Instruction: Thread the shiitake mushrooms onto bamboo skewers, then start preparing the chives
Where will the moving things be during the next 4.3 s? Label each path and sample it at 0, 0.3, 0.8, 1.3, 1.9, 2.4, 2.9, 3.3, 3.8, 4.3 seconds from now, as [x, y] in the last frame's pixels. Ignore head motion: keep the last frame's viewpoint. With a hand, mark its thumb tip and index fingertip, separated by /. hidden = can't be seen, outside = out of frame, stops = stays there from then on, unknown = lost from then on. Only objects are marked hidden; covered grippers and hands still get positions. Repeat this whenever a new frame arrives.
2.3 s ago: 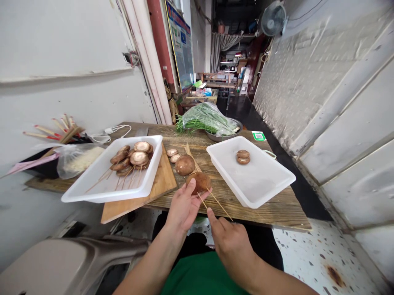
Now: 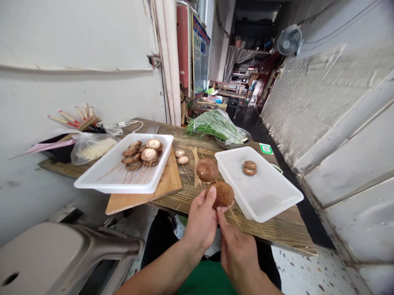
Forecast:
skewer with two large shiitake mushrooms: [216, 184] [219, 186] [217, 182] [218, 182] [220, 186] [220, 187] [221, 187] [224, 185] [215, 194] [213, 189]
bamboo skewer: [219, 214] [222, 216] [222, 211] [224, 217] [226, 221] [226, 221] [225, 217] [236, 216] [225, 220] [226, 222]
left hand: [218, 187]/[223, 186] [221, 187]/[226, 187] [219, 185]/[223, 186] [218, 185]/[224, 185] [217, 187]/[224, 187] [219, 190]/[225, 189] [222, 189]/[226, 187] [202, 180]/[215, 178] [202, 172]/[210, 176] [195, 171]/[209, 169]
right hand: [225, 234]/[222, 209] [229, 233]/[220, 211] [228, 227]/[221, 210] [227, 222]/[219, 223] [230, 233]/[225, 220] [230, 229]/[224, 219] [229, 224]/[222, 218] [238, 229]/[231, 221] [232, 232]/[223, 220] [234, 244]/[226, 228]

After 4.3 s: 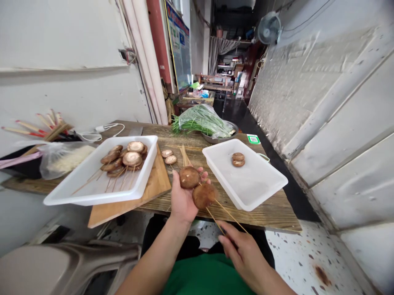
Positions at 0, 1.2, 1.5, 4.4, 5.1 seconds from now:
skewer with two large shiitake mushrooms: [198, 188] [199, 196] [199, 199] [189, 201] [189, 199]
bamboo skewer: [214, 218] [218, 228] [218, 231] hidden [207, 229]
left hand: [177, 172]/[193, 168] [180, 177]/[192, 172] [182, 180]/[193, 177] [168, 183]/[180, 172] [175, 180]/[185, 178]
right hand: [222, 238]/[215, 224] [237, 250]/[227, 235] [237, 253]/[227, 238] unknown

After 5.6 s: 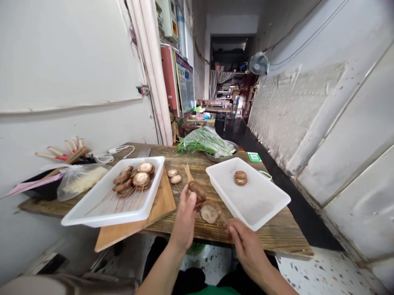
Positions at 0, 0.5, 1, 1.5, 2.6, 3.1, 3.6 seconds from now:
skewer with two large shiitake mushrooms: [204, 204] [202, 215] [209, 235] [212, 237] [214, 212] stops
bamboo skewer: [215, 254] [217, 262] [219, 289] [220, 292] hidden hidden [224, 256]
left hand: [194, 194]/[195, 186] [205, 197]/[208, 194] [213, 213]/[216, 213] [217, 212]/[219, 214] [224, 232]/[235, 240] unknown
right hand: [232, 227]/[226, 235] [219, 237]/[226, 254] [225, 270]/outside [227, 277]/outside [225, 253]/[215, 264] unknown

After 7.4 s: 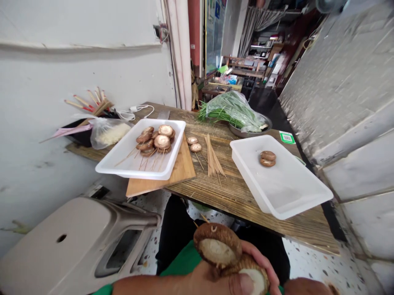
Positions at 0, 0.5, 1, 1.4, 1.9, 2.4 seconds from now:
skewer with two large shiitake mushrooms: [230, 260] [229, 263] [220, 209] [220, 193] [220, 186] [210, 180]
bamboo skewer: hidden hidden [239, 247] [232, 227] [231, 218] [217, 208]
left hand: [253, 290]/[269, 271] [253, 294]/[270, 278] [227, 209]/[240, 198] [222, 191]/[228, 188] [219, 184]/[227, 179] [200, 170]/[208, 165]

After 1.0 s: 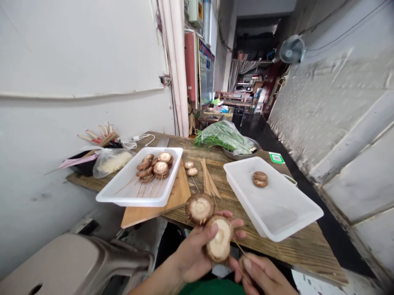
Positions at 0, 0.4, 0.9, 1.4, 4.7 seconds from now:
skewer with two large shiitake mushrooms: [211, 226] [211, 212] [211, 206] [203, 201] [151, 157]
bamboo skewer: [230, 265] [226, 249] [225, 240] [212, 231] hidden
left hand: [218, 228]/[231, 217] [215, 212]/[221, 209] [213, 205]/[220, 200] [196, 193]/[204, 188] unknown

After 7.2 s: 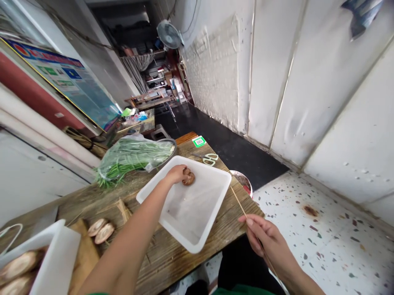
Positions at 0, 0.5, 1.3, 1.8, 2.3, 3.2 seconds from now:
bamboo skewer: [248, 220] [205, 264] outside outside outside outside
single shiitake mushroom: [187, 173] [154, 200] [126, 271] [123, 266] [122, 268] [124, 257]
left hand: [190, 170]/[189, 169] [145, 197]/[156, 192] [123, 271]/[122, 256] [123, 261]/[127, 254] [116, 267]/[118, 255] [105, 263]/[118, 249]
right hand: [248, 219]/[240, 220] [200, 261]/[193, 252] [147, 277]/[150, 265] [150, 289]/[151, 280] outside outside

